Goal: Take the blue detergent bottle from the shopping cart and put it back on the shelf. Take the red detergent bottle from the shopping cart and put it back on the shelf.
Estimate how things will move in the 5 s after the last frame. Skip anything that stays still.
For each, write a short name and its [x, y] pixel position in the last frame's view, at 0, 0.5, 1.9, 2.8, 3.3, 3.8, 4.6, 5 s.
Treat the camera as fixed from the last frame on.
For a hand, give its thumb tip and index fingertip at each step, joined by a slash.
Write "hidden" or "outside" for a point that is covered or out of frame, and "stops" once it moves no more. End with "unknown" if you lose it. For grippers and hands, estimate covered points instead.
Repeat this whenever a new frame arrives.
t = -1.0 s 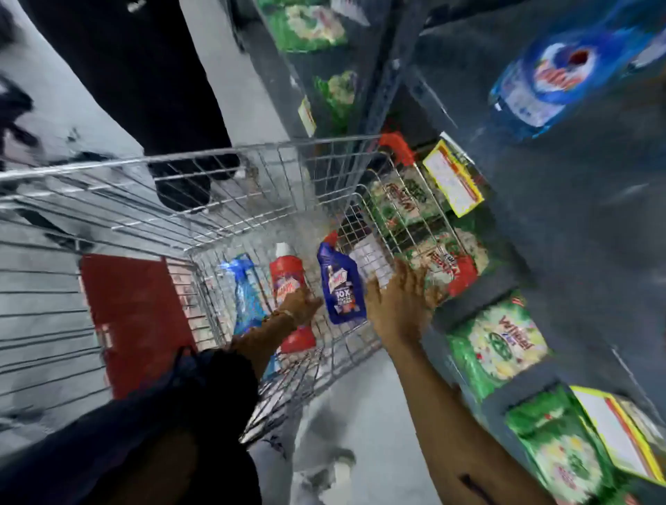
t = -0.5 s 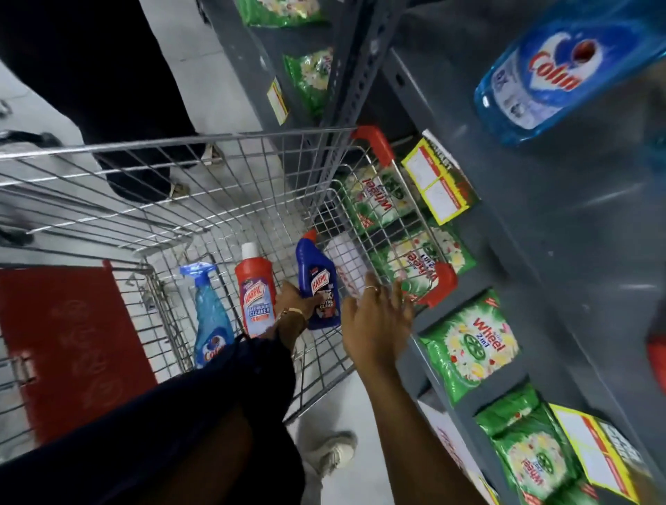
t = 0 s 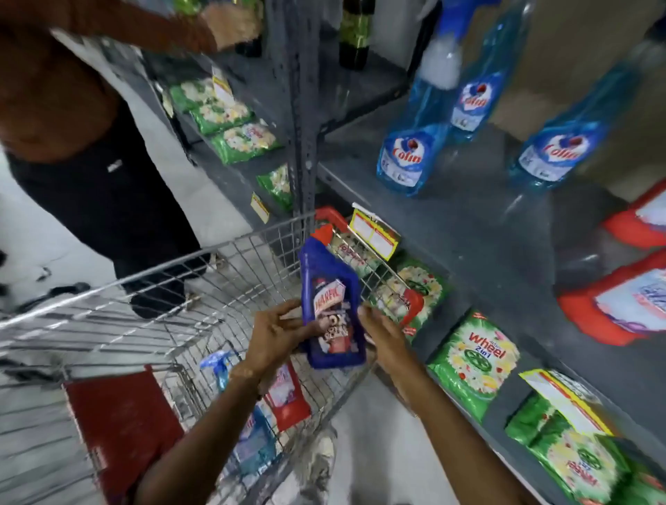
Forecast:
blue Harpic detergent bottle: [332, 306] [537, 453] outside hidden hidden hidden outside outside
red Harpic detergent bottle: [282, 390] [282, 390] [282, 390] [282, 390] [274, 366] [277, 341] outside outside
left hand: [327, 326]/[315, 300] [495, 448]/[500, 401] outside [262, 389]/[251, 379] [275, 372]/[271, 380] [271, 339]/[269, 341] outside/[615, 485] outside
right hand: [352, 309]/[343, 309] [570, 473]/[530, 436] outside [314, 350]/[316, 351] [316, 347]/[318, 351] [315, 346]/[323, 325] outside/[655, 499] outside

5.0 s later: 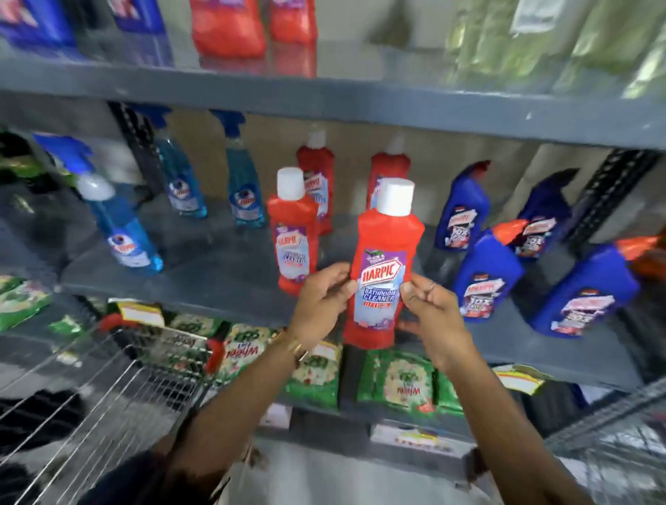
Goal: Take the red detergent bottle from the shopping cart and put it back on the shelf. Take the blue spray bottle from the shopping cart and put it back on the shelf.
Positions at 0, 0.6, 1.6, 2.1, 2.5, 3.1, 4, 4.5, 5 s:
red Harpic detergent bottle: [381, 273] [391, 249] hidden hidden hidden [401, 260] [401, 260] [401, 260] [403, 252]
blue Colin spray bottle: hidden hidden outside outside outside [133, 356] [210, 228] stops
left hand: [353, 287]/[363, 274] [390, 250]/[380, 248] outside outside outside [111, 390]/[113, 360] [193, 242]/[198, 225] [195, 245]/[195, 225] [289, 346]/[287, 317]
right hand: [400, 287]/[389, 275] [407, 262]/[405, 247] [75, 484]/[90, 488] [80, 487]/[101, 484] [80, 485]/[92, 487] [156, 359]/[142, 356] [224, 245]/[228, 228] [223, 246]/[232, 230] [338, 286]/[401, 279]

